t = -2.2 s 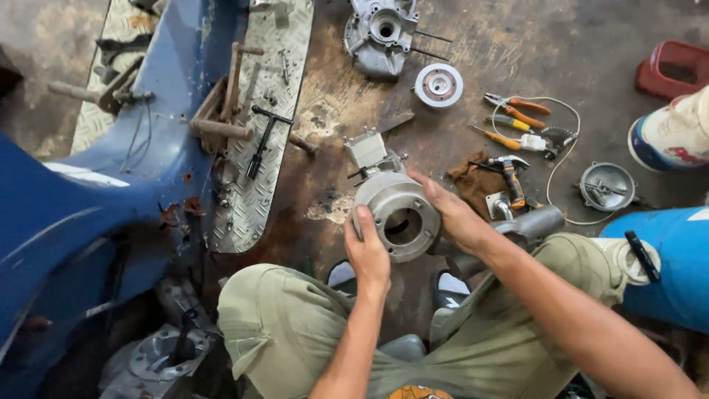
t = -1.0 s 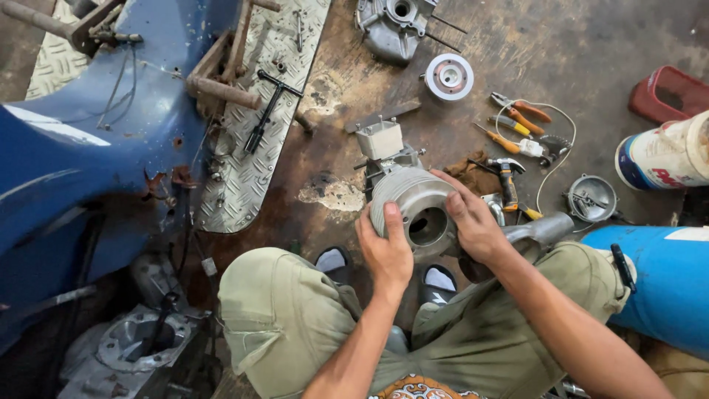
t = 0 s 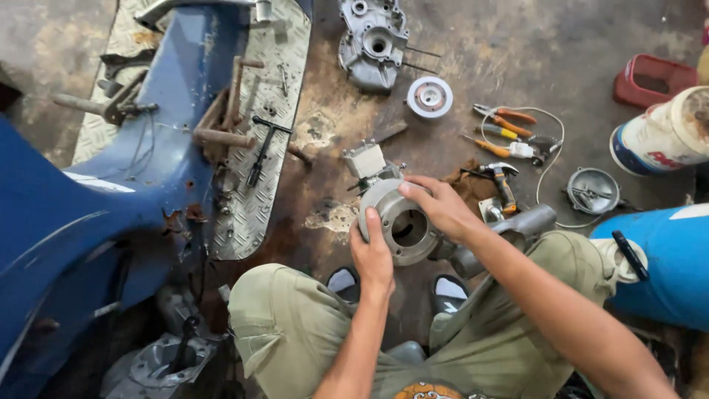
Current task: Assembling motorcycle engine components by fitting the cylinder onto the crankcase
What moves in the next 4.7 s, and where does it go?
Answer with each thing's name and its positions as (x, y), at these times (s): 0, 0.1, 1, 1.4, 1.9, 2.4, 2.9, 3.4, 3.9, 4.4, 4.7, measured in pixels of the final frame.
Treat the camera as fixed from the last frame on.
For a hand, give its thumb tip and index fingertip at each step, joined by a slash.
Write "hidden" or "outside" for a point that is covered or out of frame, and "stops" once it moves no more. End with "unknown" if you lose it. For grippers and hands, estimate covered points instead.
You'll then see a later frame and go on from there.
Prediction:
finned aluminium engine cylinder: (400, 221) (399, 222) (386, 181) (369, 169) (364, 174) (361, 192) (344, 209) (345, 211) (353, 207) stops
crankcase half with square intake and long arm: (372, 170) (373, 171) (375, 122) (374, 106) (380, 109) (378, 129) (358, 136) (350, 131) stops
left hand: (374, 207)/(366, 213) (375, 206)/(372, 209) (360, 150)/(356, 156) (340, 151)/(347, 150) (331, 158)/(347, 156) (329, 170)/(342, 168) (325, 190)/(319, 194) (320, 187)/(324, 186) (364, 217)/(340, 181) (358, 205)/(345, 179) (353, 202)/(342, 179)
right hand: (401, 190)/(399, 181) (397, 194)/(399, 184) (413, 150)/(403, 145) (396, 156)/(390, 141) (389, 170)/(389, 152) (387, 187)/(387, 171) (358, 202)/(370, 188) (361, 197)/(366, 186) (369, 199)/(367, 176) stops

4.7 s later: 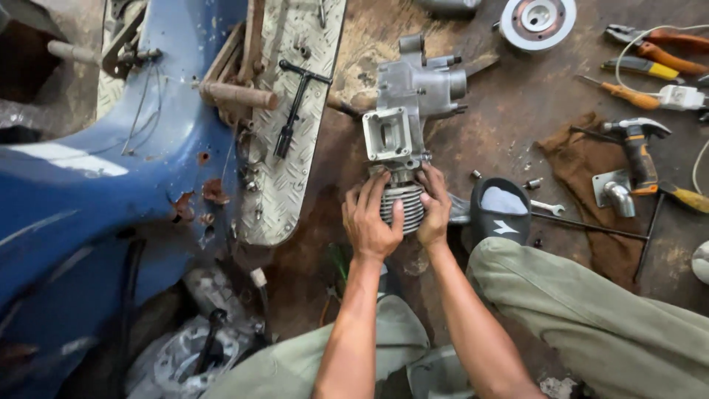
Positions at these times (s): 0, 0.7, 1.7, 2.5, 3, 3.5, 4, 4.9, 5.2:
finned aluminium engine cylinder: (401, 207) (396, 202) (397, 207) (394, 216) (393, 220) (395, 217) stops
left hand: (404, 204)/(391, 173) (395, 197)/(379, 177) (389, 181)/(377, 180) (356, 200)/(369, 188) (348, 203)/(368, 193) (346, 202)/(368, 190) (348, 199)/(372, 190) (348, 210)/(364, 195) (348, 203)/(369, 199)
right hand: (422, 198)/(422, 164) (413, 197)/(424, 165) (419, 197)/(417, 181) (422, 206)/(425, 178) (435, 206)/(430, 186) (438, 194)/(427, 173) (441, 196)/(434, 172) (429, 191)/(435, 164) (411, 184)/(413, 187)

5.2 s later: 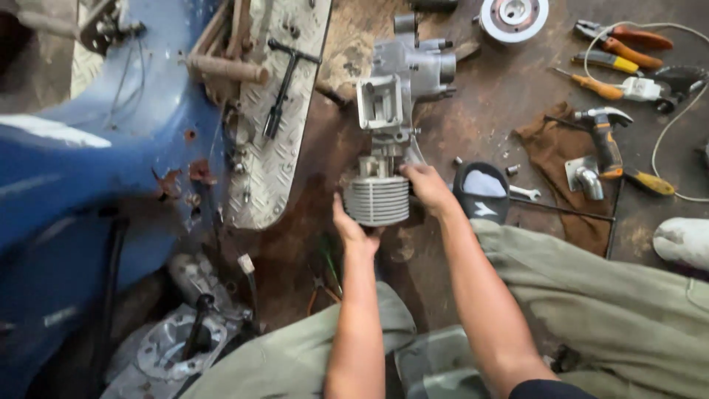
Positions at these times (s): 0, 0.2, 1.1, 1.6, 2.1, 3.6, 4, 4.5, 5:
finned aluminium engine cylinder: (377, 197) (376, 199) (376, 207) (380, 221) (383, 210) (391, 193) (390, 203) (388, 197) (384, 189)
left hand: (332, 187)/(352, 185) (334, 190)/(352, 188) (337, 212)/(350, 198) (341, 221)/(353, 207) (341, 210)/(353, 194) (353, 209)/(360, 194) (353, 210)/(359, 195) (351, 209)/(358, 193) (346, 205)/(358, 188)
right hand: (394, 169)/(395, 173) (400, 169)/(399, 176) (412, 150)/(407, 139) (407, 174)/(401, 177) (435, 129)/(435, 117) (416, 107)/(399, 121) (417, 112)/(401, 124) (418, 106)/(400, 116) (419, 116)/(413, 108)

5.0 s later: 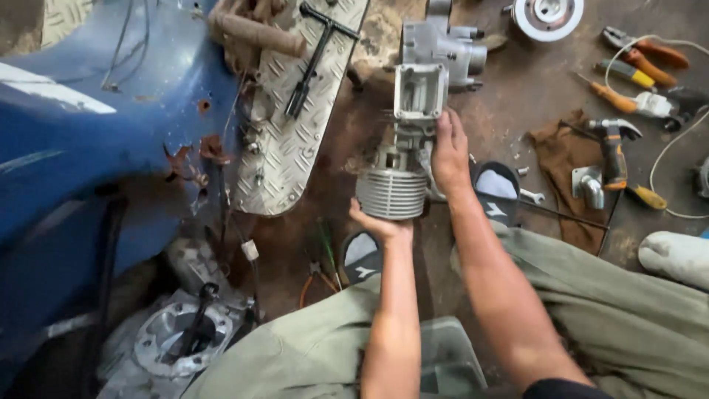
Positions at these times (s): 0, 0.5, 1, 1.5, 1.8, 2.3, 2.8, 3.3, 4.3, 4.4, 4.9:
finned aluminium engine cylinder: (391, 191) (391, 193) (399, 203) (458, 207) (495, 193) (528, 183) (539, 184) (534, 182) (559, 172) (558, 174) (545, 171)
crankcase half with square intake and long arm: (429, 72) (434, 77) (435, 94) (438, 99) (461, 104) (490, 101) (485, 96) (486, 93) (478, 95) stops
left hand: (350, 205)/(361, 185) (358, 153)/(360, 138) (409, 106)/(392, 77) (423, 127)/(403, 104) (463, 133)/(430, 116) (512, 96)/(464, 62) (487, 150)/(503, 79) (491, 145)/(504, 78) (490, 141)/(486, 69) stops
right hand: (446, 123)/(437, 112) (411, 210)/(400, 190) (417, 207)/(408, 193) (485, 202)/(466, 193) (536, 184)/(500, 184) (543, 193)/(563, 164) (538, 209)/(570, 162) (540, 201)/(566, 158) (573, 184)/(584, 139) (574, 185)/(583, 141) (557, 193)/(575, 144)

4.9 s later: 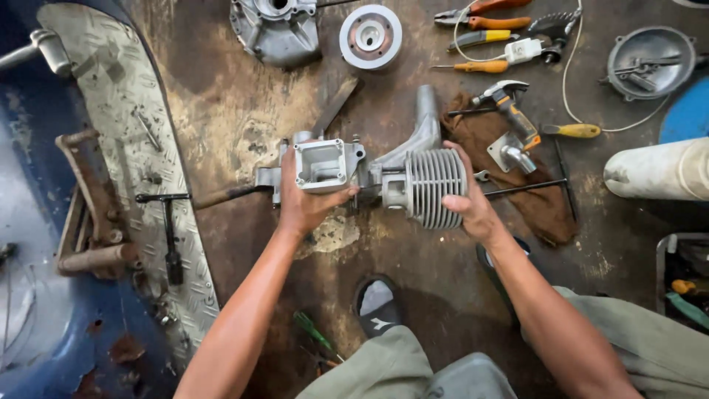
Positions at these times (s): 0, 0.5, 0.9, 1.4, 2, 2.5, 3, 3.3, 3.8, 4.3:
left hand: (361, 194)/(319, 141) (363, 199)/(321, 145) (364, 202)/(325, 149) (367, 208)/(327, 152) (373, 211)/(330, 154) (373, 209)/(332, 152) (371, 212)/(334, 152) stops
right hand: (447, 210)/(450, 142) (438, 210)/(442, 144) (437, 214)/(440, 146) (433, 223)/(434, 153) (453, 220)/(449, 153) (451, 218)/(450, 152) (444, 222)/(443, 154) stops

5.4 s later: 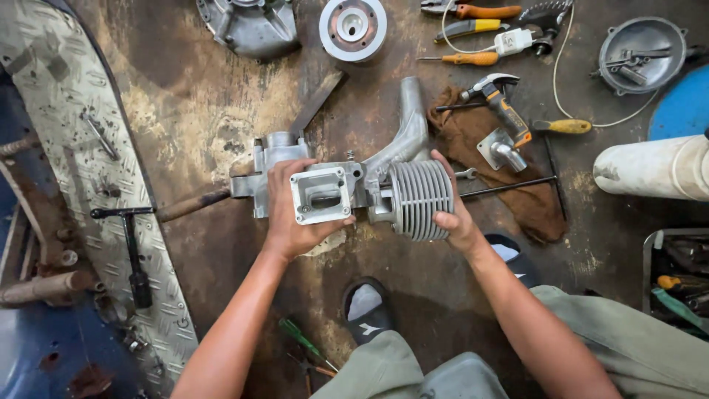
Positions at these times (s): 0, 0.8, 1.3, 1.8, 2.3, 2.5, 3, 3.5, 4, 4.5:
right hand: (434, 227)/(436, 152) (441, 208)/(433, 152) (438, 215)/(433, 157) (444, 200)/(435, 150) (444, 187)/(429, 151) (442, 189)/(430, 150) (438, 191)/(425, 156) (438, 191)/(425, 158) (433, 197)/(421, 154) (439, 187)/(421, 150)

